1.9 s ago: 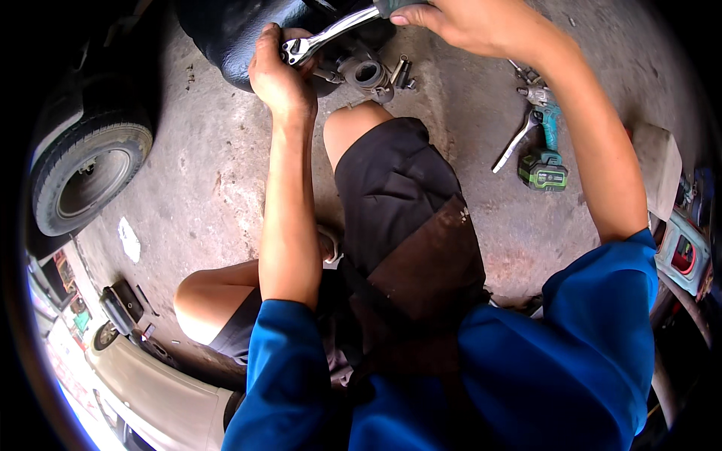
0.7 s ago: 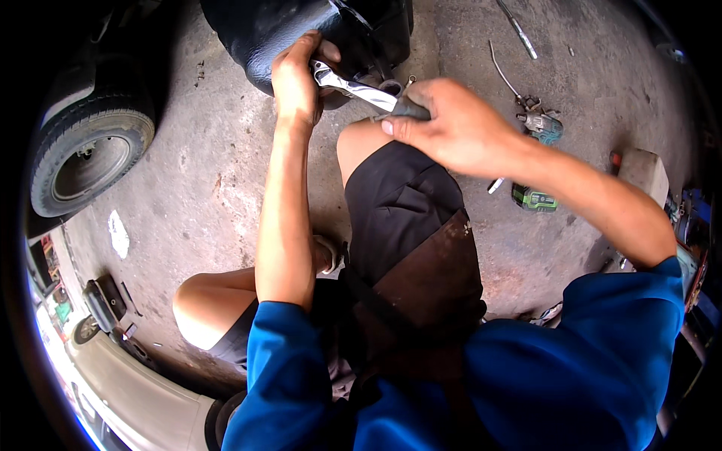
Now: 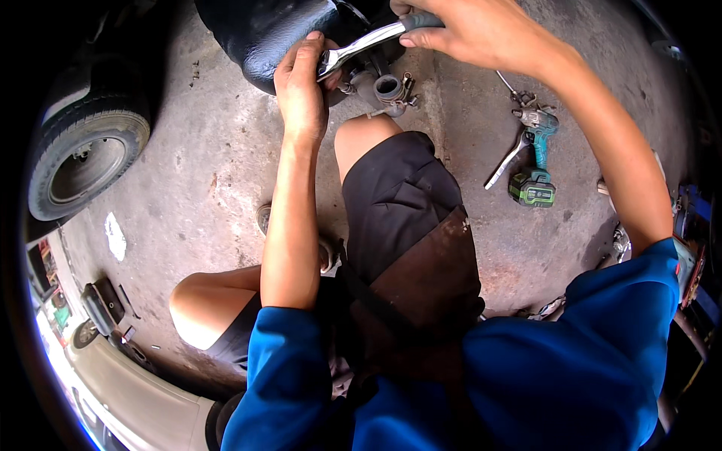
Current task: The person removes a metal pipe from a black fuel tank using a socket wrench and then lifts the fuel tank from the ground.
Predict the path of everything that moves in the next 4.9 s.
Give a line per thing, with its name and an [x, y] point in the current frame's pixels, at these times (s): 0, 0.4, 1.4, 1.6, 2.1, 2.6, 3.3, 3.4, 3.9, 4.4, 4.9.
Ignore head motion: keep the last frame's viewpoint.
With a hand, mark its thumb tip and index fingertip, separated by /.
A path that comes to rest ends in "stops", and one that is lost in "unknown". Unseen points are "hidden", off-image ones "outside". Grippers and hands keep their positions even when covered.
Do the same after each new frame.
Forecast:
chrome ratchet socket wrench with grey grip: [370, 41] [360, 107] [394, 60] [416, 59] [414, 40] [400, 51] [379, 36] [374, 34] [406, 51] [391, 47] [387, 33]
left hand: [309, 32]/[337, 51] [342, 28]/[352, 55] [381, 89]/[373, 77] [400, 78]/[396, 71] [400, 73]/[397, 71] [387, 76]/[391, 68] [395, 71]/[396, 68] stops
right hand: [408, 51]/[411, 30] [365, 143]/[372, 146] [366, 85]/[351, 66] [373, 89]/[365, 62] [363, 83]/[379, 49] [366, 83]/[341, 68] [324, 67]/[335, 53] [319, 67]/[342, 49] [354, 82]/[357, 65] [334, 85]/[336, 64] [328, 80]/[347, 56]

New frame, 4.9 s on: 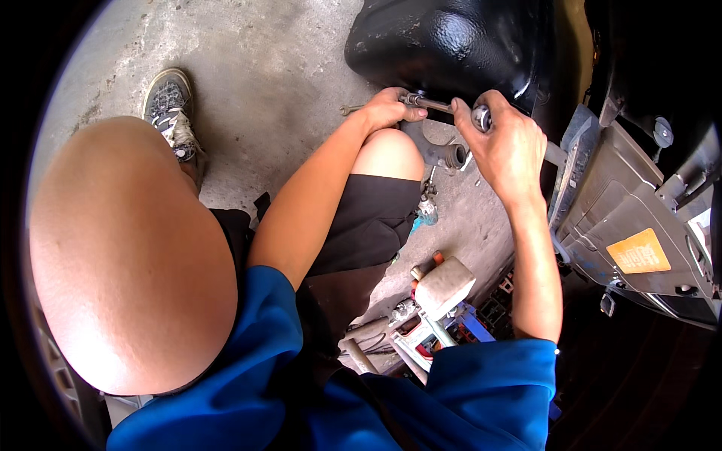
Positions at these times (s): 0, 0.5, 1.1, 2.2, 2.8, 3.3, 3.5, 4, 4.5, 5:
chrome ratchet socket wrench with grey grip: [485, 118] [482, 121] [466, 114] [494, 133] [502, 136] [493, 135] [498, 130] [484, 134] [489, 124] [487, 123]
right hand: [457, 105]/[485, 120] [447, 118]/[472, 121] [440, 90]/[467, 107] [472, 124]/[492, 126] [472, 124]/[500, 123] [471, 128]/[492, 129] [469, 129]/[489, 128] [451, 114]/[480, 123] [449, 103]/[480, 124] [466, 126]/[481, 128]

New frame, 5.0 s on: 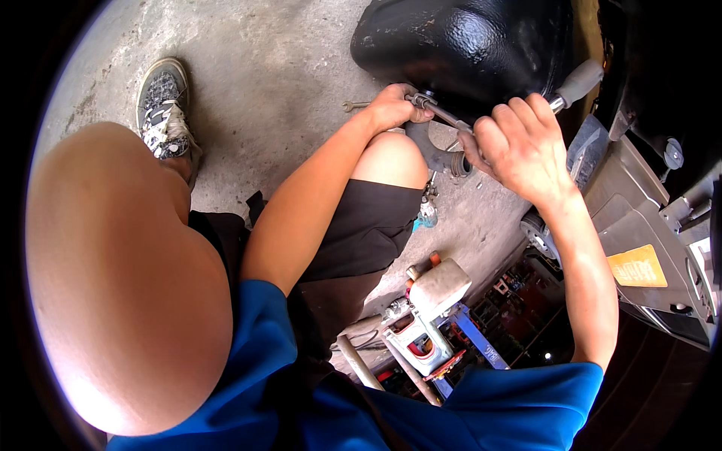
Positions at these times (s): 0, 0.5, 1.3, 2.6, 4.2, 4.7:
chrome ratchet socket wrench with grey grip: [499, 133] [497, 137] [505, 133] [511, 127] [489, 105] [463, 245]
left hand: [430, 116]/[423, 101] [434, 113]/[426, 104] [433, 119]/[427, 102] [432, 117]/[424, 101] [425, 106]/[417, 95] [419, 90]/[402, 94]
right hand: [478, 137]/[494, 142] [482, 110]/[496, 128] [472, 126]/[496, 130] [486, 138]/[499, 139] [482, 134]/[503, 144] [480, 251]/[473, 248]

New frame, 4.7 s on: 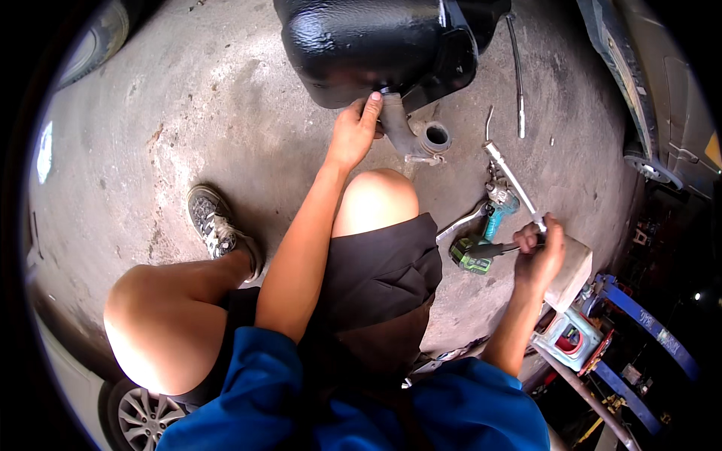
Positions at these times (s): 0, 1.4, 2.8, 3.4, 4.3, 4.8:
chrome ratchet socket wrench with grey grip: [530, 220] [430, 223] stops
black fuel tank: [384, 43] [384, 43] [384, 43] [384, 43] [376, 50] outside
grey elbow pipe with clamp: [406, 138] [414, 134] [415, 134] [407, 127] [401, 130] [396, 124]
left hand: [379, 94]/[381, 105] [361, 86]/[401, 89] [373, 92]/[374, 119] outside outside outside
right hand: [552, 218]/[545, 217] [392, 140]/[408, 130] [394, 139]/[405, 125] [388, 116]/[378, 119] [384, 107]/[375, 124] [461, 175]/[455, 171]

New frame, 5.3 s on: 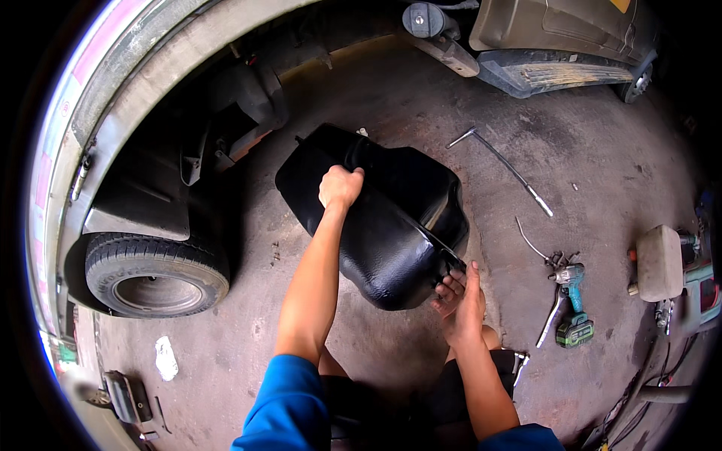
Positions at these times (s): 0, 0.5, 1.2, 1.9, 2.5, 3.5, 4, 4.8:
black fuel tank: [378, 214] [368, 218] [347, 230] [362, 243] [365, 252] [354, 248] [370, 209] [368, 216]
left hand: [359, 168]/[345, 176] [347, 182]/[340, 192] [320, 217]/[318, 229] [295, 238]/[296, 246] [240, 224]/[244, 224] [222, 281]/[226, 273] [264, 274]/[267, 266] [281, 272]/[286, 272]
right hand: [472, 265]/[454, 277] [470, 260]/[460, 272] [463, 270]/[461, 276] [465, 264]/[469, 273] [458, 265]/[465, 281] [453, 204]/[458, 216] [456, 149]/[462, 160] [459, 149]/[466, 157]

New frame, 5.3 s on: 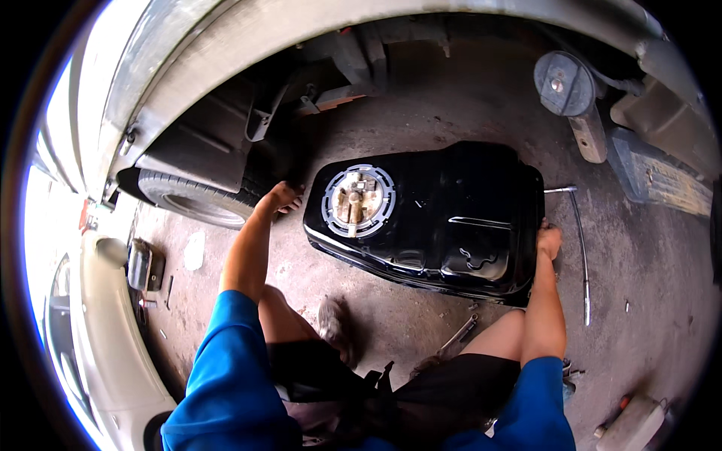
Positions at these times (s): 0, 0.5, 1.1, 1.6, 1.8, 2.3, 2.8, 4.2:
black fuel tank: [426, 223] [417, 196] [439, 192] [421, 197] [427, 196] [422, 186] [421, 192] [406, 200]
left hand: [305, 186]/[302, 198] [282, 176]/[289, 168] [314, 164]/[319, 170] [316, 163]/[324, 167] [308, 164]/[316, 169] [289, 148]/[304, 155] [304, 185]/[285, 182] [291, 289]/[291, 285]
right hand: [544, 217]/[546, 228] [531, 230]/[531, 242] [550, 218]/[547, 231] [527, 224]/[529, 227] [530, 224]/[530, 227] [526, 199]/[522, 206] [527, 202]/[525, 211] [527, 233]/[537, 227]

